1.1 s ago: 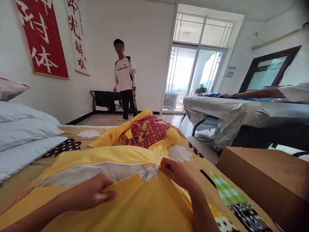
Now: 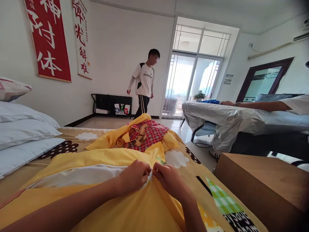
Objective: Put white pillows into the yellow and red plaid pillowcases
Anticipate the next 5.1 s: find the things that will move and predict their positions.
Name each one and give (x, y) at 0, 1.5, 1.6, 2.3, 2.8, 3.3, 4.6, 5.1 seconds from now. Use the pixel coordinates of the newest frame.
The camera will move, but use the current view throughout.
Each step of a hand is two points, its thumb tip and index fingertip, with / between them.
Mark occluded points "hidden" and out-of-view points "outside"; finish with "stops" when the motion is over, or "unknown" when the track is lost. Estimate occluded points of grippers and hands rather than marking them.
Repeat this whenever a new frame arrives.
pillow in yellow rabbit pillowcase: (116, 197) (114, 203) (116, 203) (112, 210) (111, 206) (90, 210) (73, 212) (76, 209)
left hand: (147, 176)/(150, 181) (149, 170)/(146, 176) (150, 170)/(145, 176) (146, 174)/(146, 177) (117, 172)/(112, 175) (75, 177)/(65, 182) (27, 182)/(15, 193) (21, 185)/(17, 194)
right hand: (155, 171)/(155, 176) (152, 173)/(155, 176) (151, 177)/(152, 175) (151, 177)/(151, 178) (153, 176)/(155, 178) (141, 174)/(137, 171) (33, 194)/(35, 191) (31, 202)/(28, 206)

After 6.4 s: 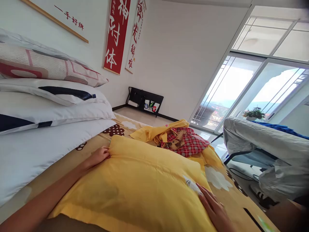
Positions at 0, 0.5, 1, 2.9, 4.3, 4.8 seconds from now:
pillow in yellow rabbit pillowcase: (145, 180) (150, 182) (152, 183) (148, 187) (149, 195) (149, 193)
left hand: (111, 151)/(108, 156) (118, 142)/(114, 150) (123, 142)/(122, 140) (80, 188)/(95, 175) (164, 158)/(163, 151) (131, 151)/(130, 147)
right hand: (200, 196)/(196, 186) (216, 196)/(211, 198) (224, 184)/(222, 175) outside (167, 162)/(166, 160) unknown

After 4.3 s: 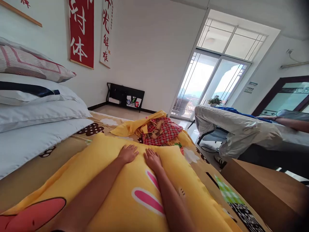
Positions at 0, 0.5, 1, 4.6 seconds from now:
pillow in yellow rabbit pillowcase: (130, 184) (133, 183) (134, 185) outside
left hand: (142, 147)/(142, 141) (111, 148)/(110, 144) (83, 140)/(83, 145) (134, 153)/(133, 157)

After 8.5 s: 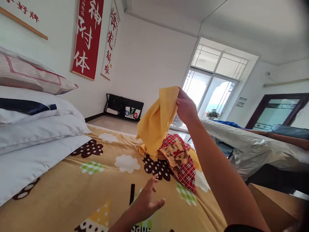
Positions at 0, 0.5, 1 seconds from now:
right hand: (171, 104)/(171, 92) (260, 139)/(240, 87) (260, 166)/(227, 144)

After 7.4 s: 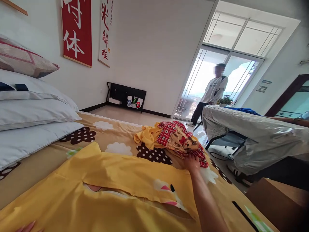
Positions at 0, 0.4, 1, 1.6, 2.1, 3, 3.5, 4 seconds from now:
empty yellow pillowcase: hidden hidden (128, 191) (131, 190) (131, 189) (126, 202) (124, 218) outside

